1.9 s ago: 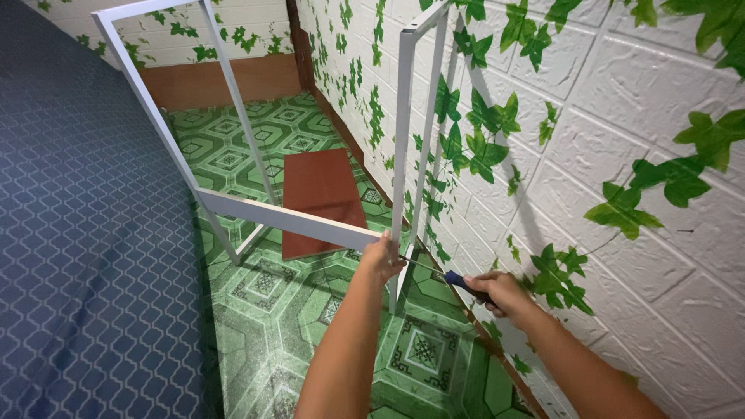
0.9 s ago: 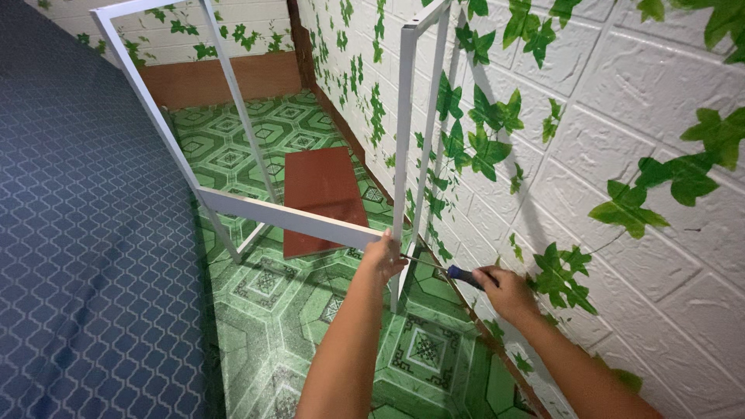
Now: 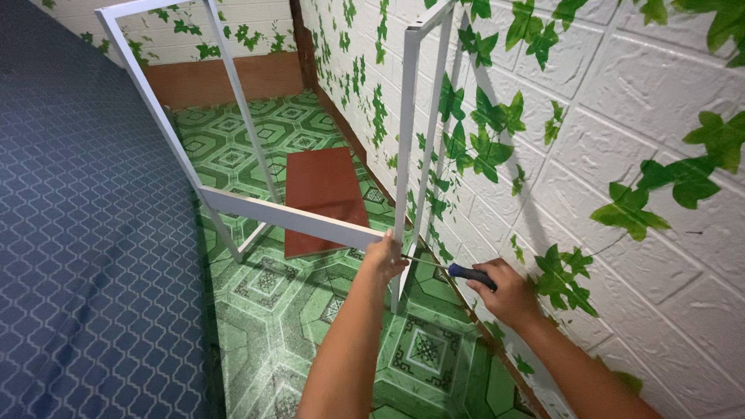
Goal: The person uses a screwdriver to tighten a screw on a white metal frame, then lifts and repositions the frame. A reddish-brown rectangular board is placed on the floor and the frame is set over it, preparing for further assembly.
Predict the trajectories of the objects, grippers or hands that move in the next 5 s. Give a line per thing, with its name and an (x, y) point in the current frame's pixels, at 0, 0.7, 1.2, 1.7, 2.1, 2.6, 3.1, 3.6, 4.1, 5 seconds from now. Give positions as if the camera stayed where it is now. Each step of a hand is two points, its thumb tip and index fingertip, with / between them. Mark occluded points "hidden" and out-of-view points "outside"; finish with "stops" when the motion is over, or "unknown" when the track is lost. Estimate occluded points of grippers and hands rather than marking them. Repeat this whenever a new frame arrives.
right hand: (470, 282)/(476, 268) (466, 286)/(475, 267) (467, 276)/(475, 271) (468, 288)/(483, 260) (465, 290)/(481, 273) (469, 282)/(474, 282) (464, 293)/(480, 269) (461, 287)/(477, 277) (465, 278)/(472, 278) (460, 290)/(465, 292)

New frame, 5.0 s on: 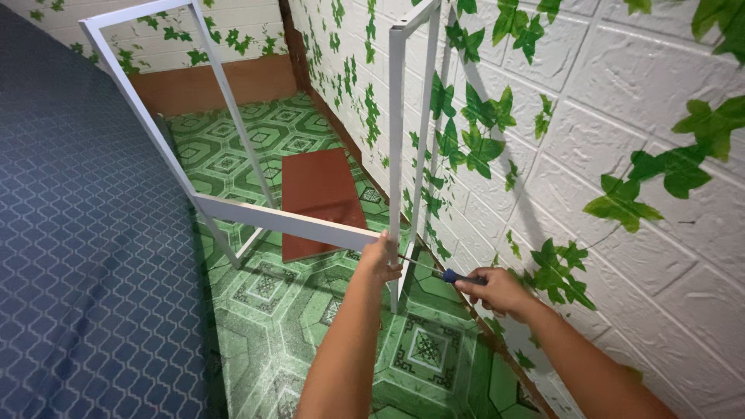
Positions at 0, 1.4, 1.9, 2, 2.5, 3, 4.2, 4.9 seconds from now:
blue-handled screwdriver: (449, 276) (450, 269) (453, 260) (452, 263) (451, 267) (447, 263) (454, 267) (452, 265)
right hand: (459, 287)/(465, 290) (464, 278)/(459, 271) (468, 273)/(461, 252) (463, 285)/(469, 251) (462, 273)/(462, 269) (456, 277)/(455, 262) (465, 275)/(466, 267) (461, 278)/(473, 248)

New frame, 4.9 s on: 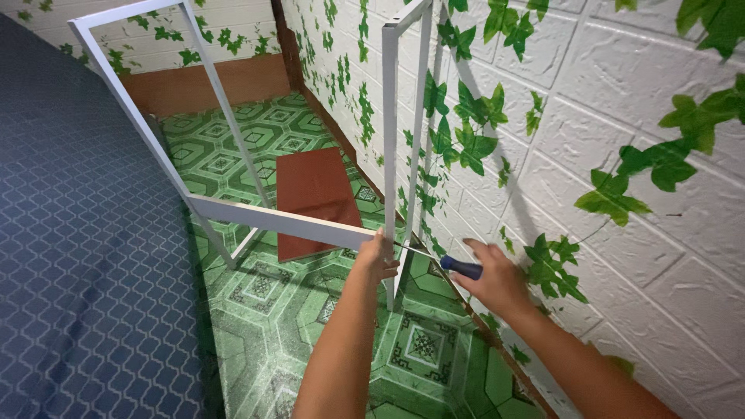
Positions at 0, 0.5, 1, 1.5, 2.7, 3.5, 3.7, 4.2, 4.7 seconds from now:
right hand: (456, 275)/(468, 245) (458, 271)/(459, 257) (460, 264)/(461, 274) (460, 274)/(457, 255) (467, 257)/(469, 250) (467, 271)/(475, 256) (470, 259)/(472, 259) (469, 270)/(483, 250) (476, 251)/(479, 260)

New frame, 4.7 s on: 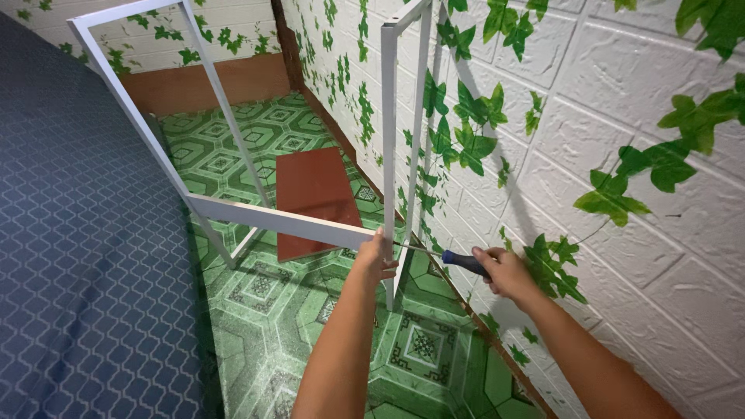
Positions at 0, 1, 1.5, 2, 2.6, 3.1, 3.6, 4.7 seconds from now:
blue-handled screwdriver: (449, 257) (447, 259) (447, 256) (448, 257) (447, 259) (446, 260) (445, 261) (447, 273)
right hand: (474, 251)/(478, 260) (470, 253)/(478, 271) (458, 273)/(462, 258) (457, 268)/(463, 258) (461, 264)/(461, 264) (450, 277)/(459, 262) (449, 278)/(458, 267) (438, 287)/(452, 296)

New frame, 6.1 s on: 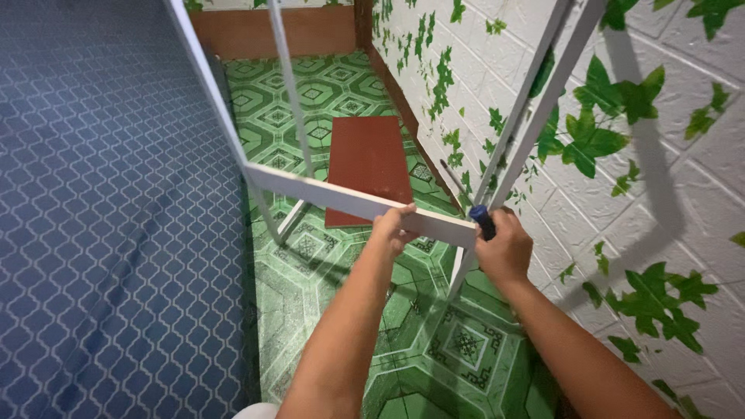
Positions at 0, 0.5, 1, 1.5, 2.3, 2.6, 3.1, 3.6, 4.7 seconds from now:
blue-handled screwdriver: (477, 213) (509, 200) (511, 200) (511, 193) (483, 255) (468, 294) (443, 328) (438, 336) (433, 318)
white metal frame with crossbar: (361, 205) (377, 221) stops
left hand: (411, 205)/(400, 212) (438, 215)/(420, 222) (371, 198)/(368, 205) (374, 199)/(370, 206) (407, 209)/(410, 219) (413, 257)/(415, 264) (438, 284)/(441, 302) (435, 274)/(424, 284) (341, 128)/(301, 120)
right hand: (476, 225)/(489, 223) (508, 215)/(518, 210) (508, 215)/(519, 209) (510, 209)/(520, 201) (483, 267)/(491, 256) (467, 313)/(477, 300) (432, 326)/(441, 301) (434, 314)/(448, 288) (507, 156)/(545, 108)

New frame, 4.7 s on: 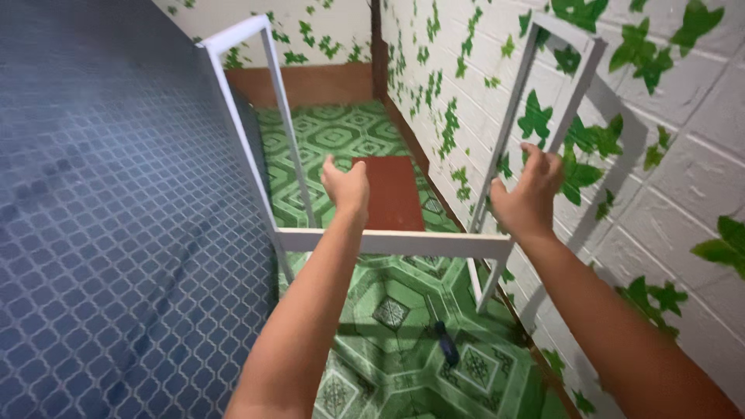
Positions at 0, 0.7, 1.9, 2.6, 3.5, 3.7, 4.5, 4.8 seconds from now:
white metal frame with crossbar: (395, 243) (395, 245) (398, 247) (398, 253) (395, 238) (392, 217) (381, 195) (386, 208)
left hand: (361, 163)/(328, 156) (265, 95)/(204, 80) (270, 182)/(257, 179) (274, 221)/(263, 221) (275, 228)/(271, 228) (266, 209)/(260, 212) (245, 188)/(237, 205) (260, 203)/(249, 220)
right hand: (498, 185)/(527, 147) (539, 124)/(616, 72) (530, 191)/(536, 182) (509, 235)/(512, 227) (500, 246)/(504, 239) (505, 222)/(508, 217) (502, 187)/(503, 187) (494, 195)/(492, 198)

